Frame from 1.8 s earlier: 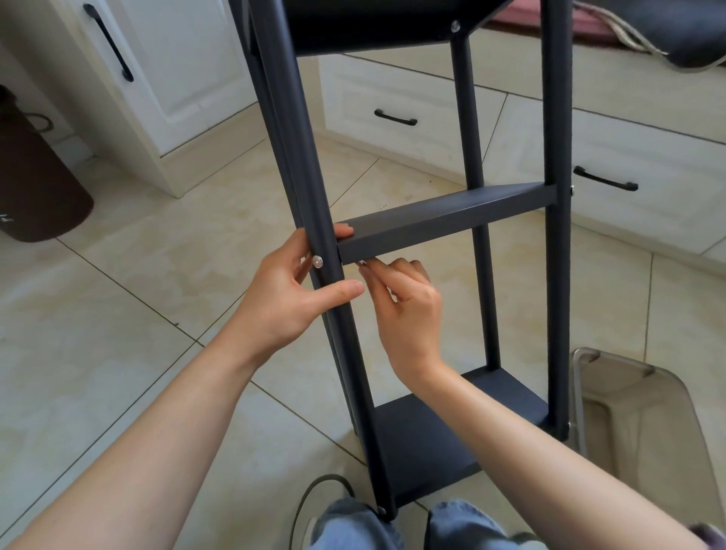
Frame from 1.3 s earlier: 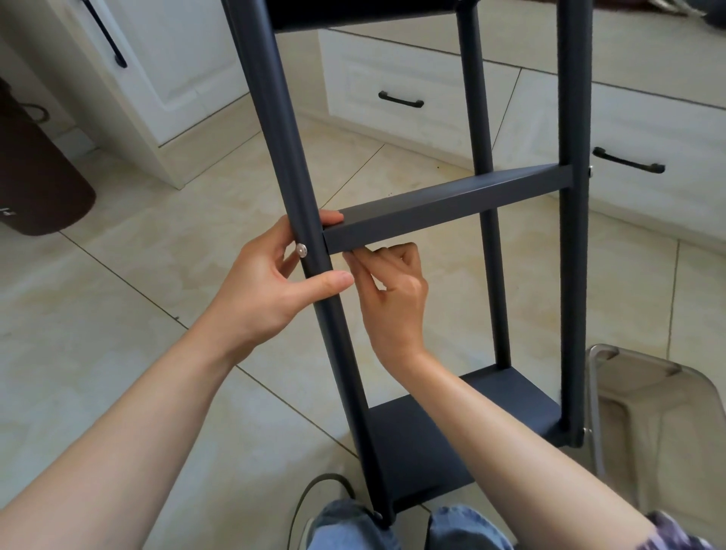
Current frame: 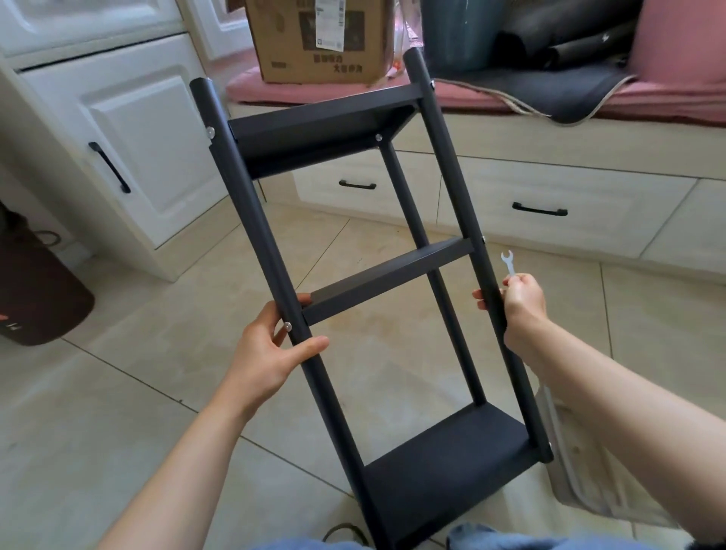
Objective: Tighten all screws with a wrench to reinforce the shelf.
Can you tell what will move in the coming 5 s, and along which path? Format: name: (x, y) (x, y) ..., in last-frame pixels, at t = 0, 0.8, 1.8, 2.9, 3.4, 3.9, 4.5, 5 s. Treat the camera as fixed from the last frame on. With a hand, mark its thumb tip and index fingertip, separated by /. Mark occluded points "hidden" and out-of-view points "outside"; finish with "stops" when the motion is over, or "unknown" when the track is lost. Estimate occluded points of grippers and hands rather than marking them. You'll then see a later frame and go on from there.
black three-tier shelf: (380, 284) (378, 247) (350, 258) (376, 249) (377, 249) (381, 244) (378, 243) (375, 249)
small silver wrench: (509, 266) (532, 257) (453, 303) (380, 295) (374, 288) (366, 286) (372, 285) (378, 284)
left hand: (325, 340)/(310, 302) (315, 289)/(280, 278) (431, 285)/(395, 224) (377, 290)/(353, 214) (374, 292)/(362, 242) (376, 287)/(364, 245) (371, 284)/(360, 245) (369, 285)/(358, 247)
right hand: (519, 284)/(504, 284) (525, 281)/(517, 278) (449, 322)/(442, 335) (388, 303)/(373, 299) (384, 297)/(375, 293) (374, 294)/(369, 288) (353, 287)/(342, 280) (392, 289)/(378, 292)

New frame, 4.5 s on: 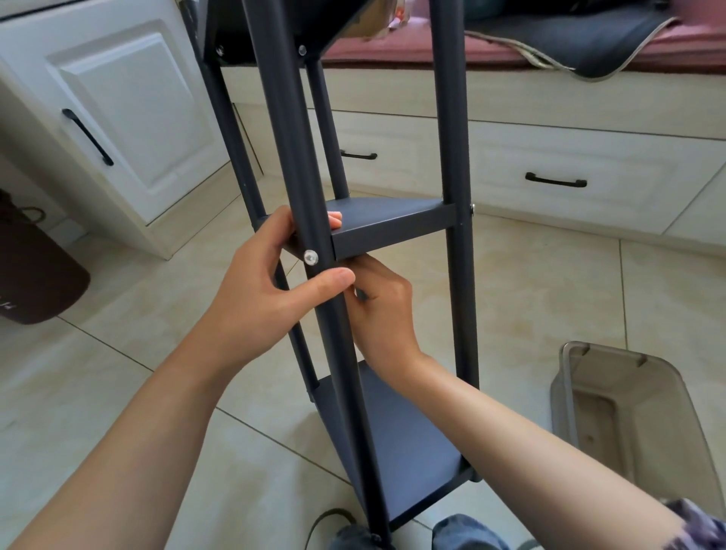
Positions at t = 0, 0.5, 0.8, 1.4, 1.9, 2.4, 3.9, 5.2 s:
black three-tier shelf: (357, 221) (353, 229) (351, 225) (343, 226) (347, 225) (351, 224) (351, 231) (337, 235)
small silver wrench: (356, 269) (361, 268) (356, 268) (344, 264) hidden hidden (351, 273) (464, 313)
left hand: (348, 270)/(338, 223) (344, 272)/(335, 225) (341, 271)/(331, 225) (337, 272)/(328, 226) (339, 272)/(332, 225) (340, 268)/(334, 223) (344, 278)/(339, 231) (318, 297)/(315, 247)
right hand: (336, 271)/(323, 263) (378, 275)/(362, 277) (373, 275)/(356, 276) (347, 275)/(335, 272) (328, 272)/(312, 260) (340, 270)/(322, 267) (343, 284)/(334, 294) (460, 338)/(456, 354)

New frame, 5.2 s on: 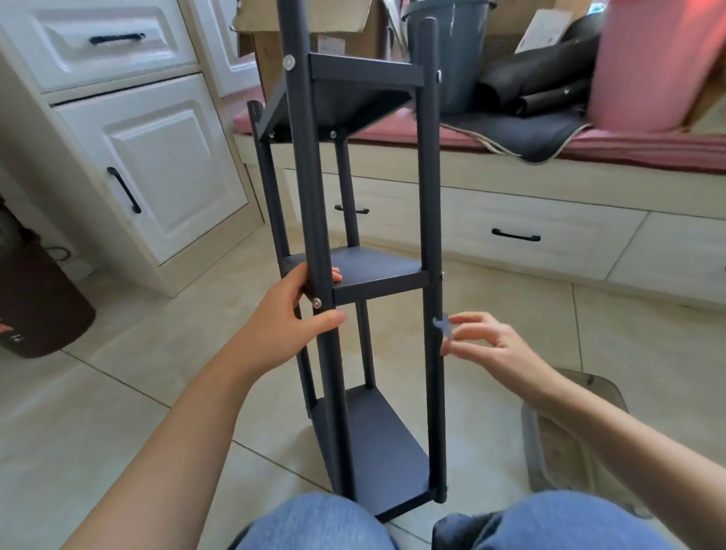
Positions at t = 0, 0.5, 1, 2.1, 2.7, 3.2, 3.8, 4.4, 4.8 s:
black three-tier shelf: (357, 270) (348, 269) (371, 265) (345, 263) (325, 262) (316, 263) (326, 263) (328, 261) (322, 260)
small silver wrench: (445, 328) (402, 347) (396, 360) (400, 320) (347, 301) (334, 299) (347, 291) (339, 293) (332, 294)
left hand: (343, 313)/(343, 278) (318, 325)/(316, 291) (322, 299)/(322, 262) (368, 245)/(358, 242) (336, 238)/(329, 236) (324, 241)/(315, 238) (342, 244)/(333, 242) (336, 243)/(329, 240) (326, 244)/(318, 241)
right hand: (443, 347)/(439, 357) (402, 359)/(398, 365) (404, 368)/(398, 365) (407, 331)/(395, 338) (355, 306)/(346, 308) (342, 305)/(332, 305) (347, 295)/(337, 285) (335, 301)/(328, 292) (310, 306)/(308, 298)

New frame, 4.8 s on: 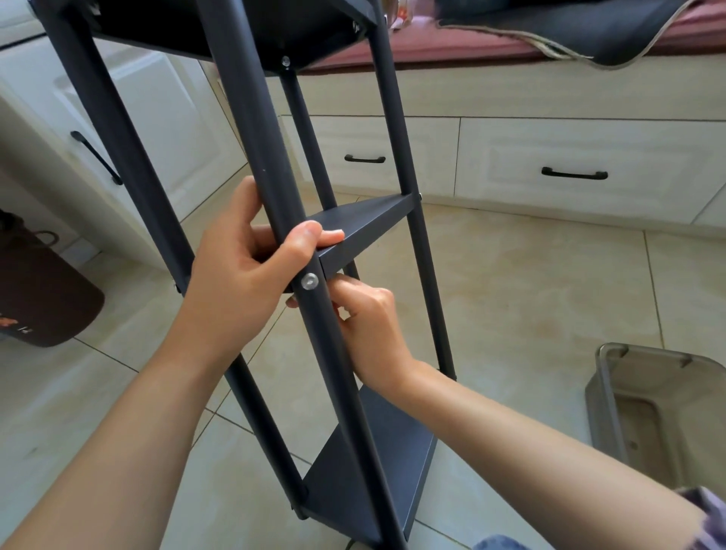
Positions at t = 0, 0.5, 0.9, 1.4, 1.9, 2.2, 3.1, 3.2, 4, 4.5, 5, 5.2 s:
black three-tier shelf: (312, 240) (296, 244) (293, 247) (292, 248) (304, 246) (306, 243) (312, 248) (314, 248) (317, 240) (324, 239) (326, 244) (332, 248)
small silver wrench: (338, 283) (326, 286) (315, 288) (323, 279) hidden hidden hidden hidden hidden hidden (342, 299) (379, 312)
left hand: (315, 214)/(305, 210) (290, 218)/(284, 205) (286, 218)/(283, 216) (311, 231)/(287, 222) (312, 229)/(291, 227) (316, 229)/(293, 225) (329, 235)/(304, 228) (329, 235)/(306, 230) (319, 226)/(305, 225) (323, 228)/(312, 225) (334, 227)/(323, 226) (350, 240)/(334, 230)
right hand: (310, 300)/(306, 288) (338, 290)/(330, 286) (318, 291)/(309, 287) (315, 294)/(304, 289) (310, 288)/(312, 295) (301, 287)/(301, 287) (334, 288)/(324, 284) (333, 289)/(322, 280) (318, 295)/(313, 291) (308, 293)/(307, 294) (354, 307)/(348, 309) (395, 328)/(390, 332)

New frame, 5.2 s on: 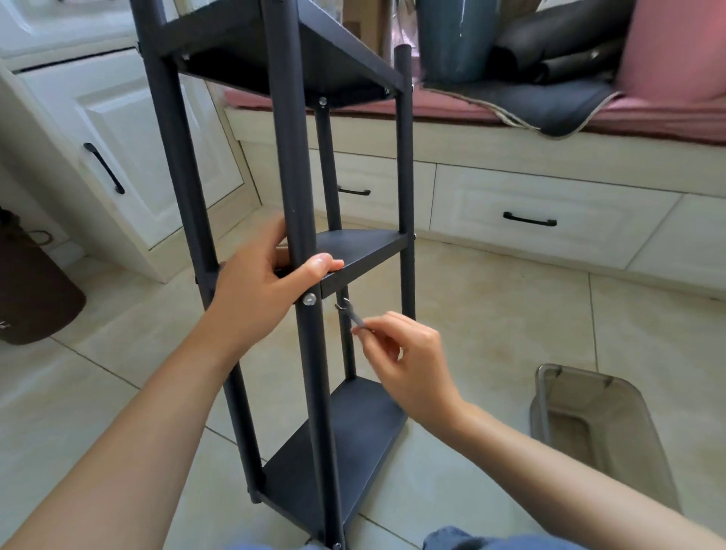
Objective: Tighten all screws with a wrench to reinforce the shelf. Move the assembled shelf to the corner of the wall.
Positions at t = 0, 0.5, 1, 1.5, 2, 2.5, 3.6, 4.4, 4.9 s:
black three-tier shelf: (318, 259) (336, 273) (345, 274) (357, 273) (337, 278) (315, 298) (395, 148) (403, 82) (395, 83)
small silver wrench: (352, 315) (491, 366) (573, 428) (561, 423) hidden hidden hidden hidden hidden
left hand: (331, 253)/(320, 245) (366, 266)/(344, 254) (377, 264)/(350, 256) (387, 271)/(364, 261) (362, 301)/(350, 262) (257, 169)/(232, 207) (322, 173)/(317, 176) (287, 75)/(293, 105) (301, 90)/(278, 89)
right hand: (363, 329)/(359, 332) (494, 381)/(491, 394) (581, 442)/(577, 456) (569, 435)/(557, 450) (504, 285)/(492, 298) (463, 189)/(466, 185) (511, 166)/(511, 121) (553, 39)/(528, 88) (527, 72)/(502, 83)

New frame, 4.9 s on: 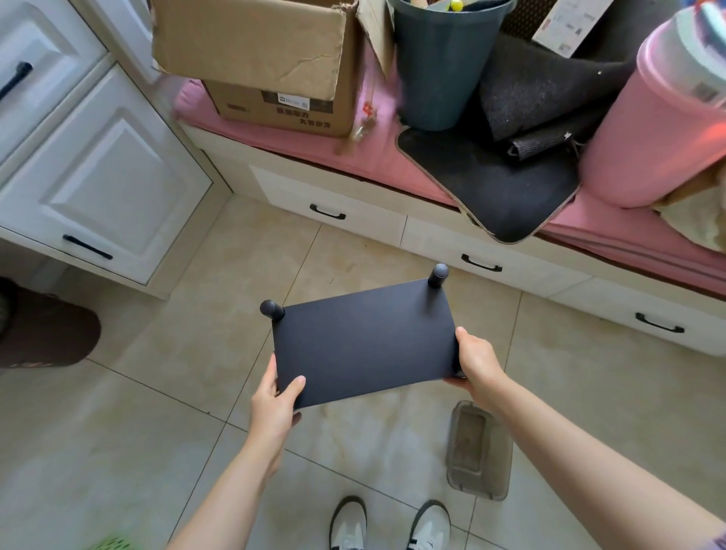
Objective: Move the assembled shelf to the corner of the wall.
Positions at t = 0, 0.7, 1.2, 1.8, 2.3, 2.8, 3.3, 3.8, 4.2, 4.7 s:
black three-tier shelf: (365, 346) (370, 410) outside outside outside outside outside outside outside outside
left hand: (301, 378)/(279, 346) (266, 449)/(266, 388) outside/(295, 506) outside outside outside outside outside outside outside
right hand: (459, 331)/(440, 340) (467, 416)/(469, 413) outside unknown

